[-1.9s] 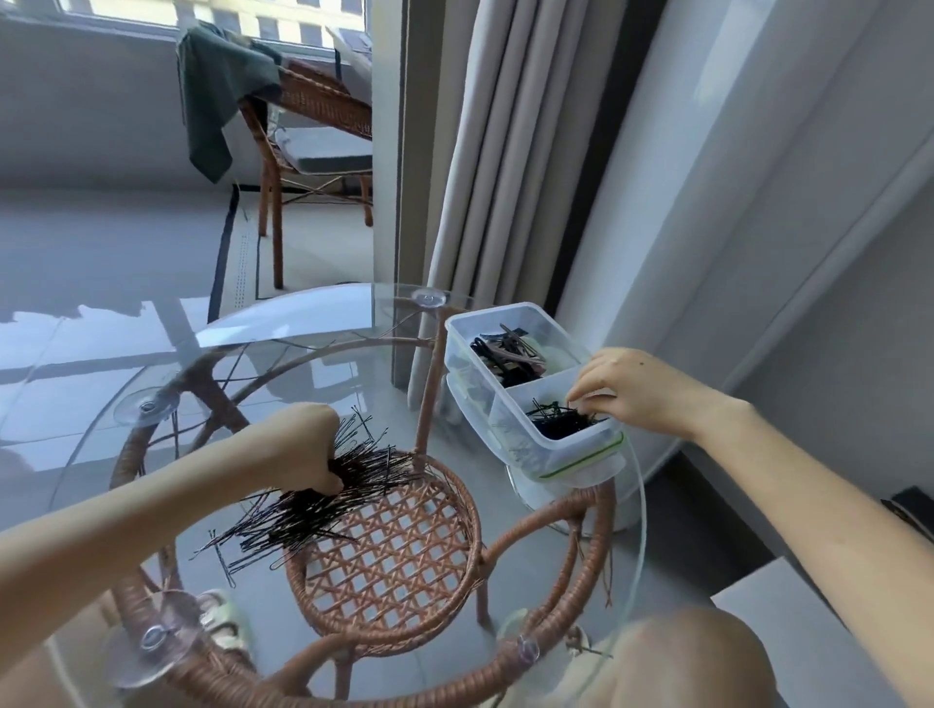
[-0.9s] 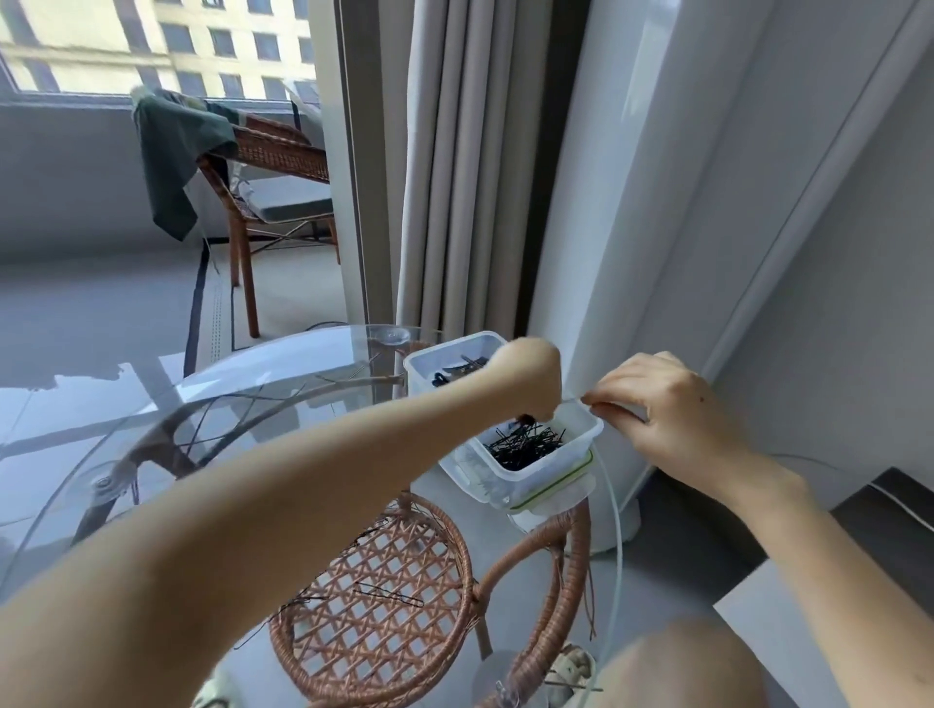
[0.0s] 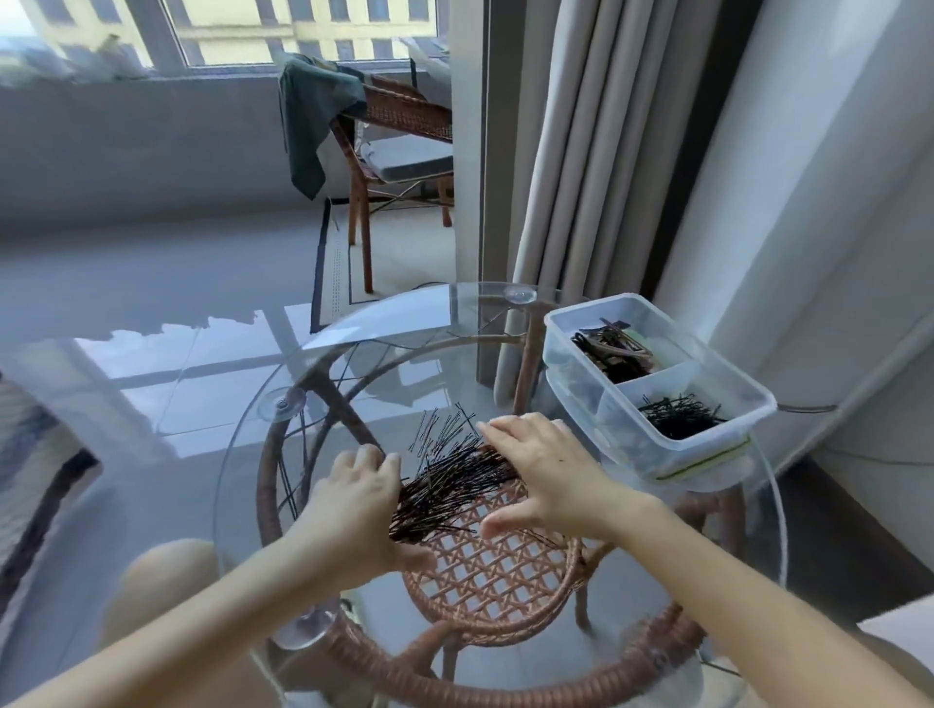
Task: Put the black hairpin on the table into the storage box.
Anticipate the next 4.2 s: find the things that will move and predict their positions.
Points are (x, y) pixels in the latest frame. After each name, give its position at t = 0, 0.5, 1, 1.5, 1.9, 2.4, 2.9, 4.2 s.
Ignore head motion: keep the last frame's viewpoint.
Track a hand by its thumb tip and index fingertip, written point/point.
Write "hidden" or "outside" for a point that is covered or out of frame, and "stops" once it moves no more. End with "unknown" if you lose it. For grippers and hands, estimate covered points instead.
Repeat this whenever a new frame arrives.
bunch of black hairpins: (474, 467) (452, 473) (483, 419) (675, 335) (669, 410) hidden hidden hidden
bunch of black hairpins: (419, 504) (423, 489) (422, 474) (479, 394) (570, 356) (693, 387) hidden hidden
left hand: (442, 556)/(402, 448) (424, 486)/(412, 481) (426, 470)/(409, 471) (472, 388)/(434, 410) (557, 354)/(518, 371) (669, 376)/(654, 380) (688, 356)/(660, 364) (449, 504)/(418, 418)
right hand: (475, 525)/(474, 417) (454, 474)/(451, 467) (497, 420)/(499, 411) (693, 347)/(684, 333) (668, 409)/(661, 400) (760, 351)/(737, 342) (762, 325)/(740, 308) (487, 535)/(509, 431)

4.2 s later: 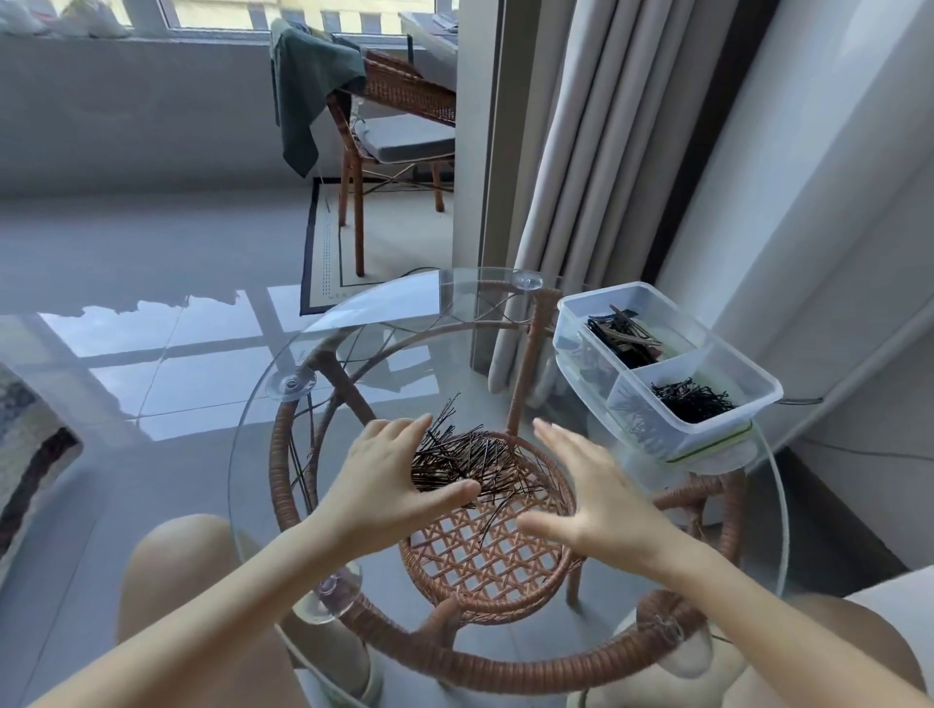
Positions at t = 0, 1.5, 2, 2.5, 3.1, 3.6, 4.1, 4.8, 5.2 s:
bunch of black hairpins: (479, 464) (621, 337) (690, 397) hidden hidden hidden hidden hidden hidden
bunch of black hairpins: (436, 461) (475, 463) (499, 460) (524, 378) (708, 398) hidden hidden hidden hidden
bunch of black hairpins: hidden hidden hidden hidden hidden (493, 466) (489, 459) (474, 455) (495, 457)
bunch of black hairpins: hidden hidden hidden (437, 485) (437, 485) (437, 485) (458, 468) (445, 458) (441, 459)
left hand: (477, 484)/(438, 400) (483, 481)/(477, 442) (484, 453)/(476, 451) (508, 384)/(508, 384) (701, 391)/(682, 372) (511, 441)/(484, 405) (448, 475)/(445, 462) (461, 482)/(458, 427) (457, 483)/(455, 426)
right hand: (509, 515)/(529, 415) (633, 360)/(625, 347) (677, 394)/(659, 383) (723, 366)/(712, 357) (783, 369)/(773, 363) (599, 506)/(591, 454) (491, 480)/(503, 472) (480, 454)/(486, 444) (504, 446)/(505, 446)

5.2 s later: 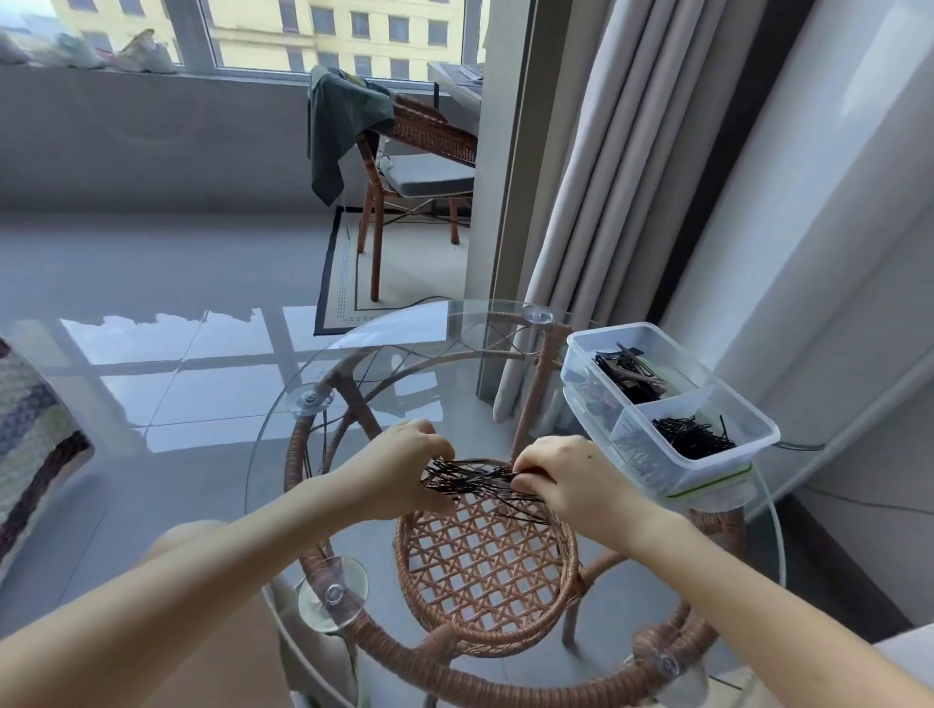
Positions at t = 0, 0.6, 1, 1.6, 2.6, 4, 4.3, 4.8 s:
bunch of black hairpins: (499, 479) (711, 390) (680, 428) hidden hidden hidden hidden hidden
bunch of black hairpins: (448, 477) (490, 480) (501, 482) (662, 385) hidden hidden hidden hidden
bunch of black hairpins: hidden hidden hidden (493, 495) (491, 494) (487, 482) (662, 403) (690, 429)
left hand: (461, 503)/(462, 447) (489, 483)/(488, 456) (488, 473)/(480, 473) (679, 368)/(657, 374) (471, 521)/(451, 422) (461, 482)/(467, 466) (471, 478)/(485, 455) (462, 480)/(467, 458)
right hand: (509, 469)/(509, 469) (725, 397)/(718, 390) (671, 431)/(659, 418) (777, 418)/(765, 408) (514, 517)/(527, 481) (518, 483)/(517, 489) (671, 411)/(688, 414) (681, 420)/(682, 417)

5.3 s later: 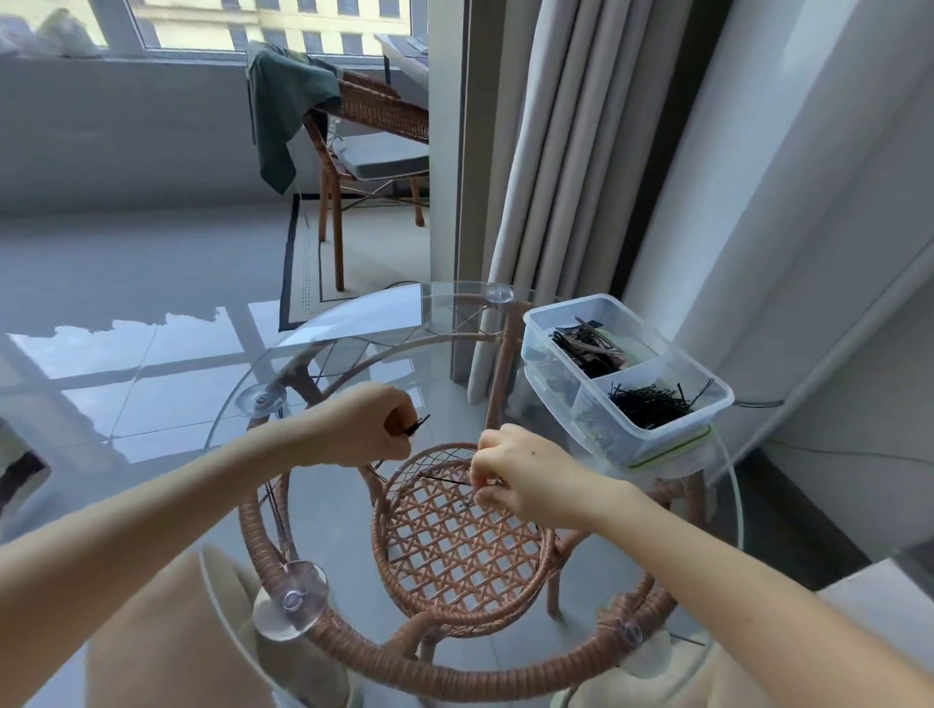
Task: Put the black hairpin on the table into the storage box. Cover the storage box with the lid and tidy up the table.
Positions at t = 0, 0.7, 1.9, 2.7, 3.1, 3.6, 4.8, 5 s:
clear plastic storage box: (622, 378) (622, 378) (622, 378) (546, 380) (435, 437) stops
green-rimmed lid with flower print: (629, 432) (629, 432) (629, 432) (629, 432) (629, 432) (614, 397) (428, 423) (430, 419)
few black hairpins: (414, 425) (377, 462) (666, 402) hidden hidden hidden hidden hidden
left hand: (403, 440)/(404, 438) (375, 462)/(379, 456) (648, 385)/(644, 387) (499, 289)/(504, 262) (429, 375)/(445, 352) (433, 375)/(460, 350) (337, 391)/(323, 411) (336, 387)/(326, 409)
right hand: (471, 491)/(473, 482) (479, 442)/(487, 452) (734, 363)/(735, 359) (653, 382)/(631, 376) (536, 375)/(531, 385) (559, 439)/(594, 429) (499, 342)/(509, 369) (495, 344)/(507, 371)

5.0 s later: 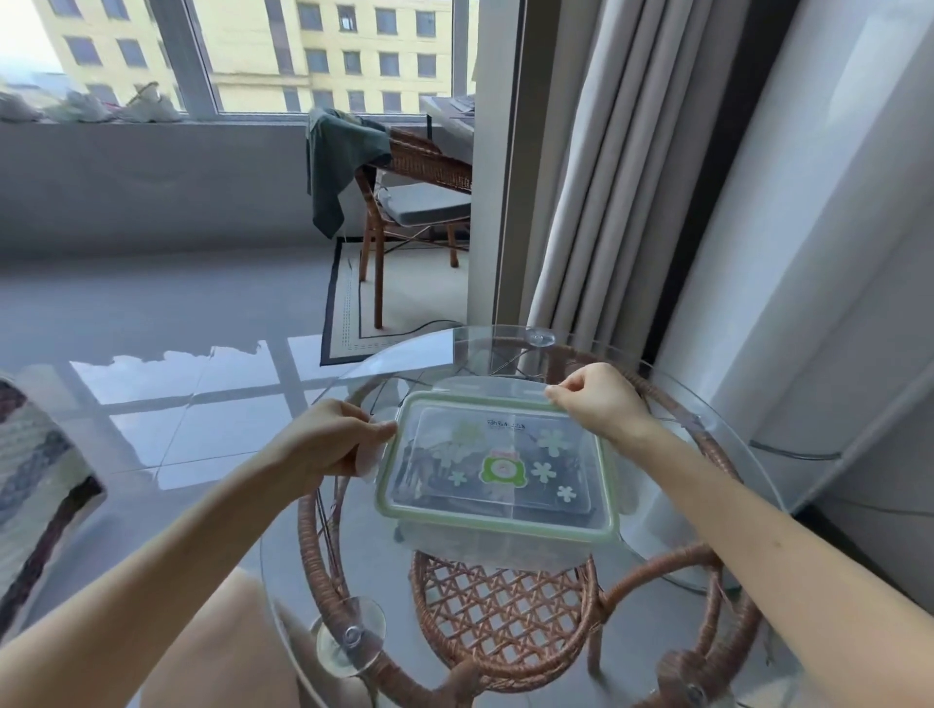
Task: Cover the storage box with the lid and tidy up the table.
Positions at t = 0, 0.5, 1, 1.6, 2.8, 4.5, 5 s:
clear plastic storage box: (496, 486) (496, 486) (496, 486) (489, 482) (478, 477) (46, 559) (301, 608)
green-rimmed lid with flower print: (498, 463) (486, 455) (488, 455) (489, 454) (482, 440) (4, 570) (272, 614)
left hand: (398, 426)/(386, 446) (394, 422)/(391, 440) (395, 426)/(393, 443) (401, 408)/(363, 455) (433, 456)/(378, 516) outside (245, 622)/(235, 608)
right hand: (547, 389)/(559, 415) (539, 389)/(552, 403) (538, 388)/(548, 404) (588, 449)/(634, 496) (529, 440)/(577, 468) (469, 463)/(485, 446) (558, 465)/(568, 440)

